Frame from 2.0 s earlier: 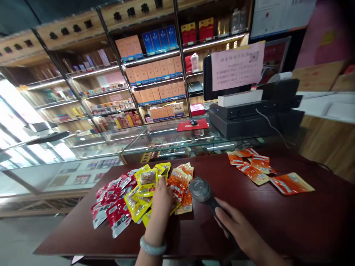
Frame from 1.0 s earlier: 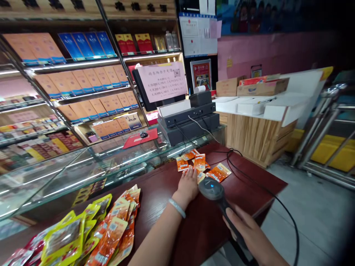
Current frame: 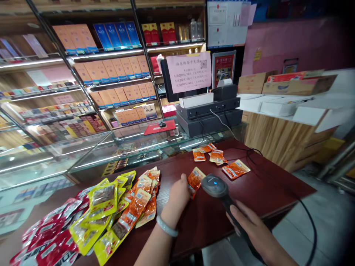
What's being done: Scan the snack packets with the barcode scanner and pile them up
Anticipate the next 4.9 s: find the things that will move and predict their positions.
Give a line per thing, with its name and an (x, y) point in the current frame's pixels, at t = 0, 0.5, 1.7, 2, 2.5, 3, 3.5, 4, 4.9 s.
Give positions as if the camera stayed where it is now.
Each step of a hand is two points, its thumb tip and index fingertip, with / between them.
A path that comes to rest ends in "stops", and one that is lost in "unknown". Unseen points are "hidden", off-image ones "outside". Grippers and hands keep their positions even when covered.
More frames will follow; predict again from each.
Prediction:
gray handheld barcode scanner: (221, 194) (190, 192) (220, 175) (209, 179) (171, 192) (192, 186) (252, 184) (250, 183) (170, 192)
orange snack packet: (195, 181) (165, 182) hidden hidden hidden hidden hidden hidden hidden
small orange snack packet: (199, 155) (199, 155) (198, 155) (189, 169) (155, 181) hidden hidden hidden hidden
wide orange snack packet: (236, 169) (236, 169) (236, 169) (236, 169) (236, 169) (236, 169) (238, 165) (224, 174) (149, 209)
left hand: (191, 192)/(186, 182) (160, 193)/(156, 185) (197, 160)/(190, 156) (184, 174)/(181, 170) (151, 195)/(147, 192) (150, 182)/(140, 173) (229, 168)/(227, 161) (218, 177)/(216, 173) (135, 193)/(129, 192)
right hand: (230, 204)/(224, 199) (196, 200)/(190, 196) (228, 182)/(222, 184) (217, 186)/(211, 185) (178, 198)/(173, 196) (200, 193)/(193, 190) (263, 193)/(252, 190) (262, 194)/(251, 192) (176, 197)/(172, 196)

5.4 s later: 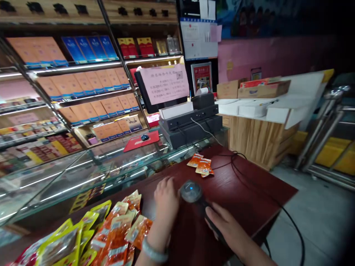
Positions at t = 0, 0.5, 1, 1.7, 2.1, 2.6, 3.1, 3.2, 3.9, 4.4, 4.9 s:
gray handheld barcode scanner: (196, 199) (226, 190) (208, 207) (175, 230) (204, 206) (223, 192) (218, 190) (208, 194) (192, 184) (208, 172) (207, 187)
small orange snack packet: (204, 166) (202, 166) (183, 180) (133, 214) (142, 216) (156, 219) stops
small orange snack packet: hidden hidden (205, 169) (205, 169) (205, 169) (204, 167) (195, 179) (186, 186) hidden hidden hidden
small orange snack packet: (195, 160) (195, 160) (195, 160) (195, 160) (195, 160) (195, 160) (195, 160) (195, 160) (195, 160) (194, 158) (183, 167)
left hand: (176, 188)/(173, 179) (203, 172)/(194, 168) (176, 181)/(177, 186) (125, 220)/(120, 222) (173, 188)/(167, 183) (209, 171)/(196, 166) (191, 188)/(187, 183) (181, 196)/(178, 192) (175, 173)/(175, 170) (189, 164)/(188, 162) (180, 171)/(179, 173)
right hand: (206, 206)/(199, 205) (236, 197)/(227, 196) (222, 216)/(213, 210) (187, 239)/(180, 230) (217, 216)/(210, 211) (237, 201)/(225, 200) (228, 200)/(219, 198) (218, 204)/(209, 202) (200, 188)/(193, 193) (215, 176)/(215, 186) (217, 194)/(212, 199)

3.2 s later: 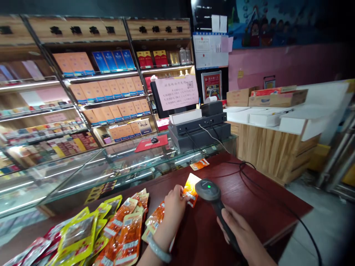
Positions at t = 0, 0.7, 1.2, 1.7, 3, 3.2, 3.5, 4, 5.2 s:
gray handheld barcode scanner: (213, 198) (197, 187) (214, 176) (213, 191) (185, 237) (191, 237) (192, 240) (189, 240) (219, 208)
small orange snack packet: (191, 189) hidden hidden hidden (155, 213) stops
small orange snack packet: (199, 164) (199, 164) (201, 163) (190, 170) (148, 231) (148, 231) (148, 231) (148, 231) (202, 175)
left hand: (186, 198)/(183, 194) (182, 176)/(182, 172) (196, 168)/(194, 166) (186, 174)/(186, 176) (142, 221)/(139, 212) (166, 248)/(162, 226) (170, 259)/(168, 231) (146, 229)/(136, 228) (197, 176)/(197, 178)
right hand: (223, 208)/(214, 206) (205, 191)/(199, 195) (221, 181)/(221, 191) (222, 199)/(217, 204) (196, 249)/(192, 238) (203, 248)/(197, 238) (205, 251)/(198, 242) (201, 249)/(196, 242) (231, 217)/(223, 214)

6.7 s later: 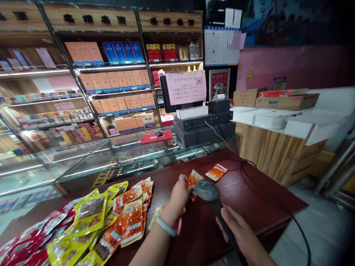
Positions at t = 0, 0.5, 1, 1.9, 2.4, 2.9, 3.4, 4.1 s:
gray handheld barcode scanner: (211, 198) (207, 204) (205, 210) (207, 210) (206, 213) (205, 218) (205, 221) (207, 222)
wide orange snack packet: (167, 224) (167, 224) (167, 224) (167, 224) (177, 214) (177, 193) (192, 196) (212, 200)
small orange snack packet: (176, 204) (179, 206) (177, 192) (209, 173) (203, 169) stops
small orange snack packet: (194, 181) (210, 174) (210, 174) hidden hidden hidden hidden hidden
left hand: (193, 186)/(189, 180) (176, 215)/(170, 202) (174, 194)/(172, 187) (190, 185)/(186, 172) (173, 218)/(170, 209) (172, 195)/(171, 195) unknown
right hand: (222, 207)/(215, 207) (217, 214)/(210, 209) (217, 219)/(209, 216) (221, 219)/(211, 215) (217, 222)/(211, 218) (219, 227)/(211, 221) (220, 230)/(210, 221) (220, 229)/(214, 226)

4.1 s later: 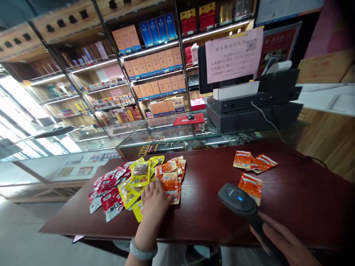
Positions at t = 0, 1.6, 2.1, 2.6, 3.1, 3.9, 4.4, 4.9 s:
gray handheld barcode scanner: (243, 208) (217, 204) (189, 197) (194, 193) (196, 194) (193, 196) (197, 193) (200, 193)
narrow orange snack packet: hidden (166, 184) (170, 196) (172, 183) (216, 169) stops
large orange snack packet: (171, 187) hidden hidden hidden (165, 175) (172, 180) (177, 180) (244, 214)
left hand: (172, 190)/(160, 184) (174, 192)/(169, 182) (164, 189)/(164, 191) (166, 185)/(165, 187) (172, 194)/(167, 190) (166, 185)/(166, 189) (173, 188)/(169, 196) (192, 180)/(193, 170)
right hand: (261, 219)/(251, 214) (229, 212)/(219, 210) (198, 204)/(192, 202) (204, 203)/(198, 201) (204, 205)/(198, 204) (202, 205)/(196, 203) (206, 204)/(199, 207) (211, 207)/(205, 204)

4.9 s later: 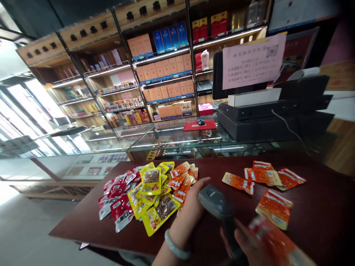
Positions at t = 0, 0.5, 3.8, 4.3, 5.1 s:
gray handheld barcode scanner: (220, 209) (214, 213) hidden (224, 205) (223, 205)
large orange snack packet: (275, 240) (279, 212) stops
small orange snack packet: hidden (181, 170) (182, 169) (197, 184) (245, 161)
left hand: (209, 193)/(210, 181) (188, 208)/(189, 194) (179, 177)/(174, 171) (196, 193)/(191, 191) (184, 185)/(183, 172)
right hand: (237, 229)/(225, 222) (228, 226)/(219, 229) unknown

